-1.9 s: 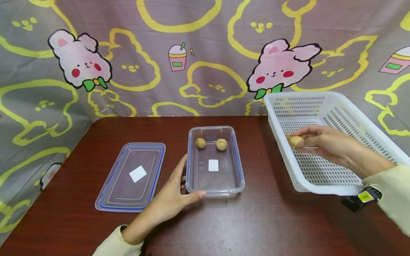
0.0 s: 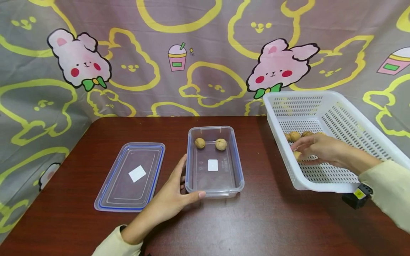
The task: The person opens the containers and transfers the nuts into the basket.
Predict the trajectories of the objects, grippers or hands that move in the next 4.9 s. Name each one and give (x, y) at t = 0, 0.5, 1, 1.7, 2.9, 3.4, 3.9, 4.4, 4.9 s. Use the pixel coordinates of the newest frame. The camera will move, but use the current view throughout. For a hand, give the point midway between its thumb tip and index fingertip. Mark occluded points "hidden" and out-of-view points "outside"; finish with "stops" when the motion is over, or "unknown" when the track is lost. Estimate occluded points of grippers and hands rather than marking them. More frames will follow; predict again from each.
tan walnut: (297, 156) (301, 163) stops
tan walnut: (200, 143) (200, 143) (200, 143) (200, 143) (200, 143) (200, 143) (199, 150) (197, 154) (198, 154)
right hand: (294, 154) (302, 149) (304, 143) (252, 138) (202, 141) (201, 144) (198, 151) (195, 154) (195, 154)

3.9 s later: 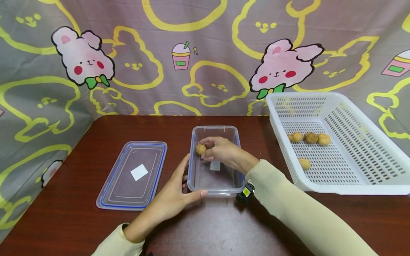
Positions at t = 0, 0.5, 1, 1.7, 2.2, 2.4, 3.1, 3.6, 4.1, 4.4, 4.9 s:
tan walnut: (201, 149) (200, 153) (201, 153) (226, 141) (285, 112) (301, 111) (307, 129) (303, 143) (302, 148) stops
right hand: (200, 150) (197, 153) (197, 153) (222, 141) (287, 111) (303, 110) (308, 129) (303, 143) (301, 148) stops

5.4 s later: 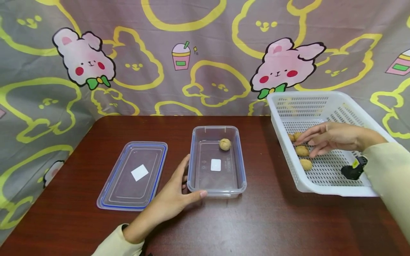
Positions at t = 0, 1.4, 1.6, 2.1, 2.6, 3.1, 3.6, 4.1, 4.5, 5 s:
pale tan walnut: (225, 144) (225, 144) (225, 144) (225, 144) (225, 144) (221, 144) (217, 144) (208, 149) (202, 154) (201, 155)
right hand: (303, 142) (267, 117) (257, 117) (232, 128) (219, 133) (215, 138) (212, 139) (210, 145) (204, 151) (200, 155)

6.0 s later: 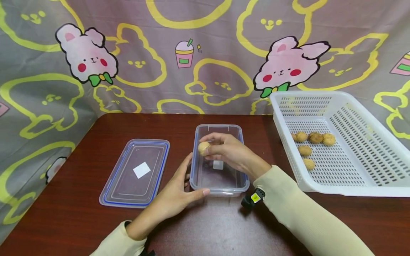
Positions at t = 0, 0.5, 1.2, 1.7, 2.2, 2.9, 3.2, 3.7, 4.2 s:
pale tan walnut: (204, 149) (211, 145) (248, 136) (298, 116) (324, 117) (320, 132) (321, 138) (320, 148) (319, 150)
right hand: (201, 147) (207, 143) (245, 133) (299, 114) (323, 116) (321, 132) (322, 137) (320, 147) (320, 148)

